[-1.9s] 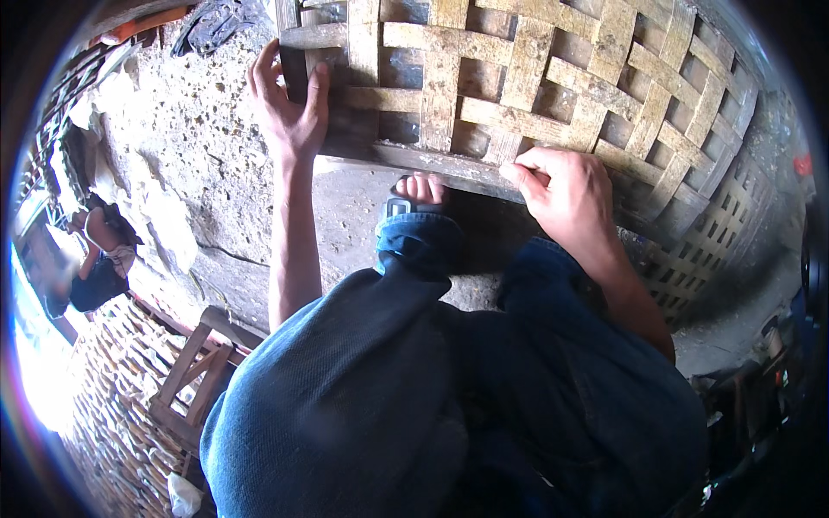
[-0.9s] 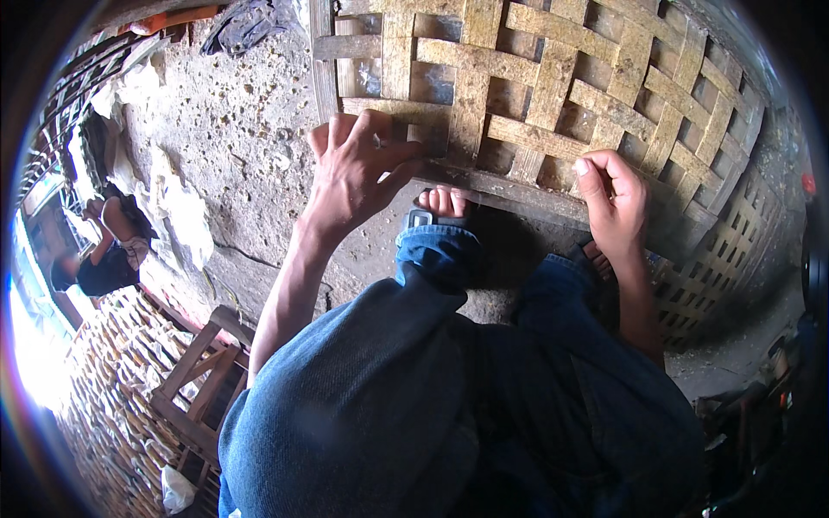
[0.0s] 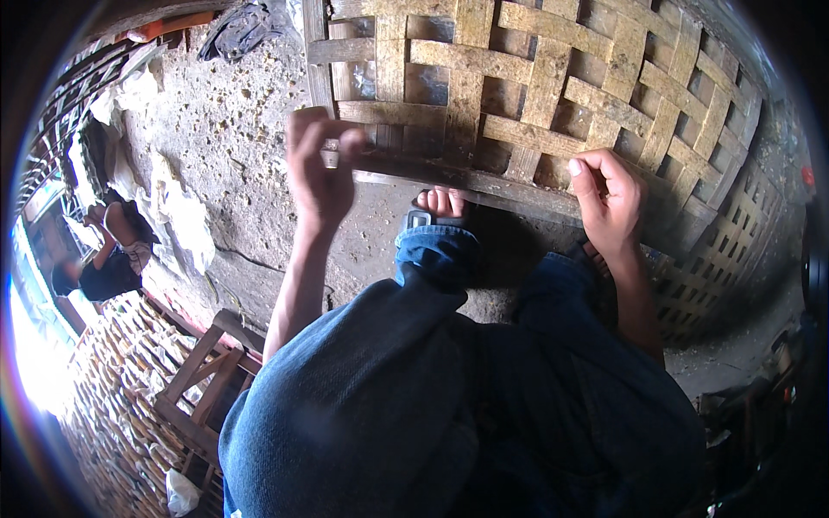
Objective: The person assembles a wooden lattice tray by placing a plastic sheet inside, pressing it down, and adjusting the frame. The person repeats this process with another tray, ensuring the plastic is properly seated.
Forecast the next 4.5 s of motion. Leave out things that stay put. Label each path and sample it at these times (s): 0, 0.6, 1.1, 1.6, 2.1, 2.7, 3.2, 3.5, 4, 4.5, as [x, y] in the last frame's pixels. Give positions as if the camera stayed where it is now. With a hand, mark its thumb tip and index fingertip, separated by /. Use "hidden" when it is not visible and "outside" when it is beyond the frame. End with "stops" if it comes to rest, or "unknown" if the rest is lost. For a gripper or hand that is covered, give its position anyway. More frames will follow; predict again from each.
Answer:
left hand: [361, 130]/[349, 132] [364, 164]/[362, 138] [381, 156]/[367, 145] [372, 153]/[363, 144] [362, 151]/[359, 142] [283, 115]/[286, 132] [403, 153]/[386, 137] [470, 169]/[431, 160] [459, 153]/[431, 153] [449, 145]/[432, 144]

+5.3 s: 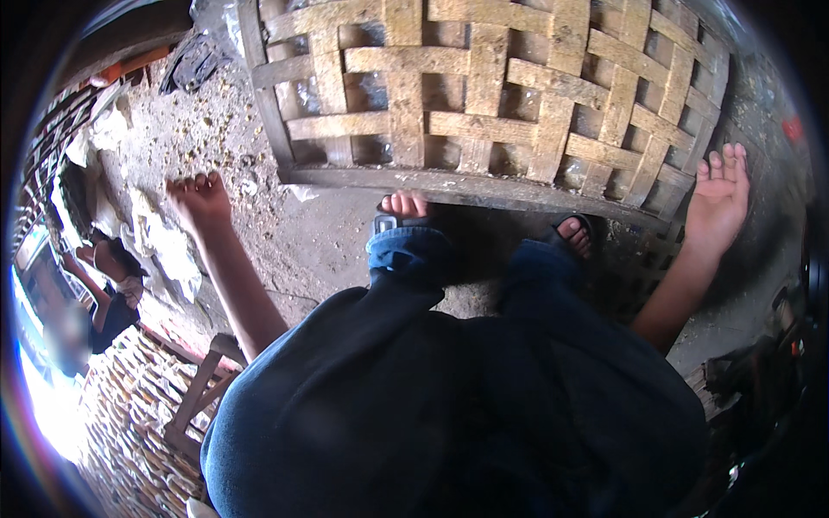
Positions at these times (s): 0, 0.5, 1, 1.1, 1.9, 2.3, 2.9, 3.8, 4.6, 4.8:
left hand: [170, 180]/[181, 178] [189, 161]/[199, 143] [264, 110]/[259, 94] [280, 106]/[276, 89] [298, 106]/[293, 86] [300, 105]/[295, 85] [308, 105]/[299, 88] [317, 109]/[306, 89] [325, 115]/[312, 92] [327, 113]/[313, 89]
right hand: [739, 162]/[731, 139] [590, 117]/[601, 90] [588, 109]/[595, 98] [589, 108]/[596, 99] [780, 182]/[784, 174] [682, 103]/[691, 88] [643, 59]/[643, 53] outside outside outside

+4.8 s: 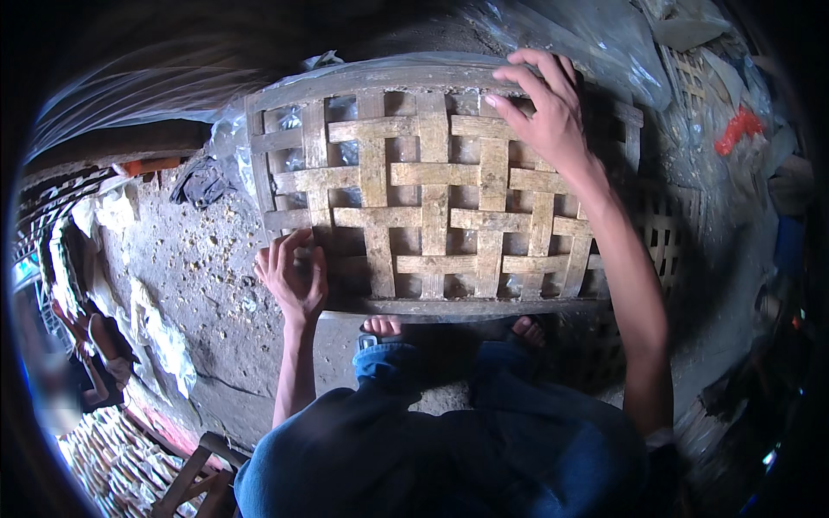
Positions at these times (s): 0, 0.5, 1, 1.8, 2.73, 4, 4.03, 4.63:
left hand: [318, 250]/[306, 229] [320, 247]/[309, 226] [322, 249]/[309, 229] [318, 246]/[306, 227] [389, 114]/[399, 90] [189, 280]/[185, 286] [190, 277]/[185, 282] [205, 249]/[198, 245]
right hand: [493, 100]/[506, 78] [480, 94]/[507, 94] [483, 93]/[493, 96] [559, 133]/[577, 130] [618, 176]/[624, 173] [652, 248]/[664, 244] [648, 252]/[661, 247] [627, 263]/[634, 261]

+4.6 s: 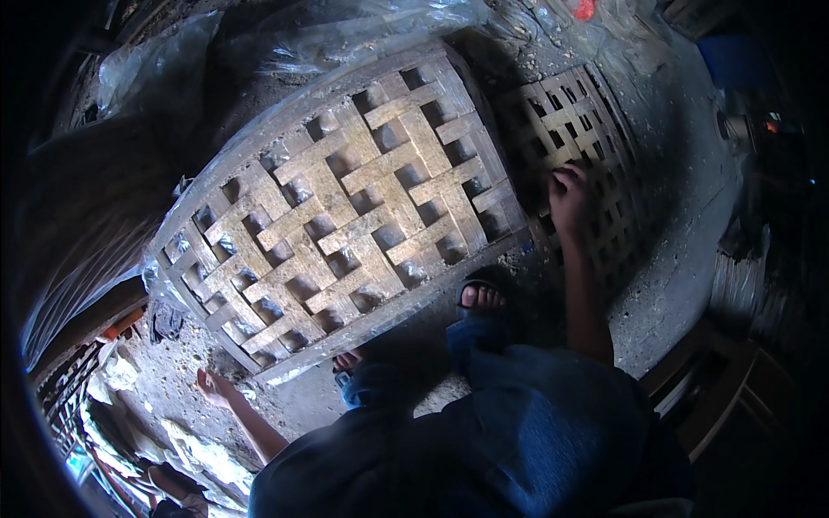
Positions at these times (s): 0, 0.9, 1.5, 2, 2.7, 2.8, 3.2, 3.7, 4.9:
clear plastic sheet: [356, 28] [356, 28] [356, 28] [350, 3] [127, 56] [175, 39] [166, 14] [293, 209] [290, 262]
left hand: [203, 368]/[197, 367] [196, 357]/[195, 349] [205, 347]/[218, 330] [191, 348]/[191, 339] [207, 61]/[147, 66] [174, 87]/[165, 85] [99, 108]/[93, 102] [259, 323]/[254, 314] [322, 371]/[320, 365]
right hand: [552, 178]/[557, 171] [573, 128]/[578, 131] [479, 28]/[501, 22] outside unknown

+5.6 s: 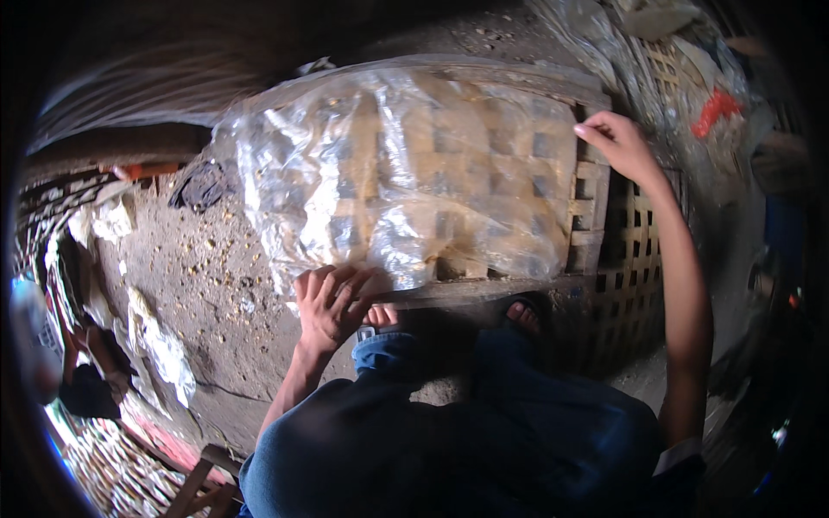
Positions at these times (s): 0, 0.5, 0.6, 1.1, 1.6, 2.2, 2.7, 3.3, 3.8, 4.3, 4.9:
clear plastic sheet: [408, 179] [422, 189] [425, 189] [424, 190] [422, 194] [433, 197] [432, 195] [434, 198] [430, 205] stops
left hand: [365, 295]/[368, 268] [358, 303]/[371, 289] [366, 299]/[378, 283] [367, 297]/[379, 283] [369, 295]/[377, 280] [372, 300]/[378, 276] [374, 310]/[370, 277] [443, 333]/[452, 288] [438, 322]/[448, 278] [250, 312]/[222, 290] [419, 311]/[420, 265]
right hand: [576, 129]/[586, 129] [592, 121]/[598, 131] [595, 117]/[597, 118] [571, 236]/[592, 211] [566, 233]/[586, 212] [608, 240]/[620, 221] [450, 325]/[456, 278] [455, 328]/[460, 283] [572, 281]/[591, 247] [503, 286]/[516, 244] [596, 287]/[604, 263]

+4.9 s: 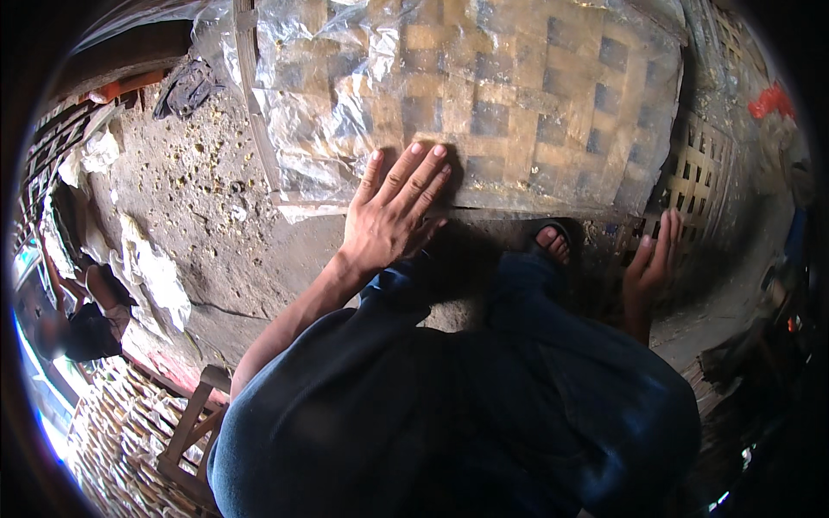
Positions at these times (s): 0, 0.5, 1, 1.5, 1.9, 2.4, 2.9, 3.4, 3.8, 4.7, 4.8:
clear plastic sheet: [460, 101] [464, 100] [465, 88] [464, 81] [472, 74] [479, 78] [456, 78] [455, 76] [455, 75] [487, 82] [488, 78]
left hand: [438, 222]/[445, 167] [470, 229]/[489, 179] [328, 230]/[305, 183] [462, 172]/[464, 107] [473, 159]/[472, 86] [485, 73]/[465, 5] [292, 36]/[260, 2] [405, 60]/[407, 6] [194, 71]/[152, 49] [344, 76]/[310, 27] [341, 77]/[310, 26]
right hand: [641, 231]/[654, 206] [647, 231]/[679, 219] [536, 173]/[559, 119] [460, 167]/[461, 99] [643, 100]/[677, 72] [687, 101]/[715, 94] [586, 61]/[604, 19] [587, 60]/[605, 19] [586, 55]/[605, 13] [598, 240]/[637, 224] [602, 246]/[641, 231]

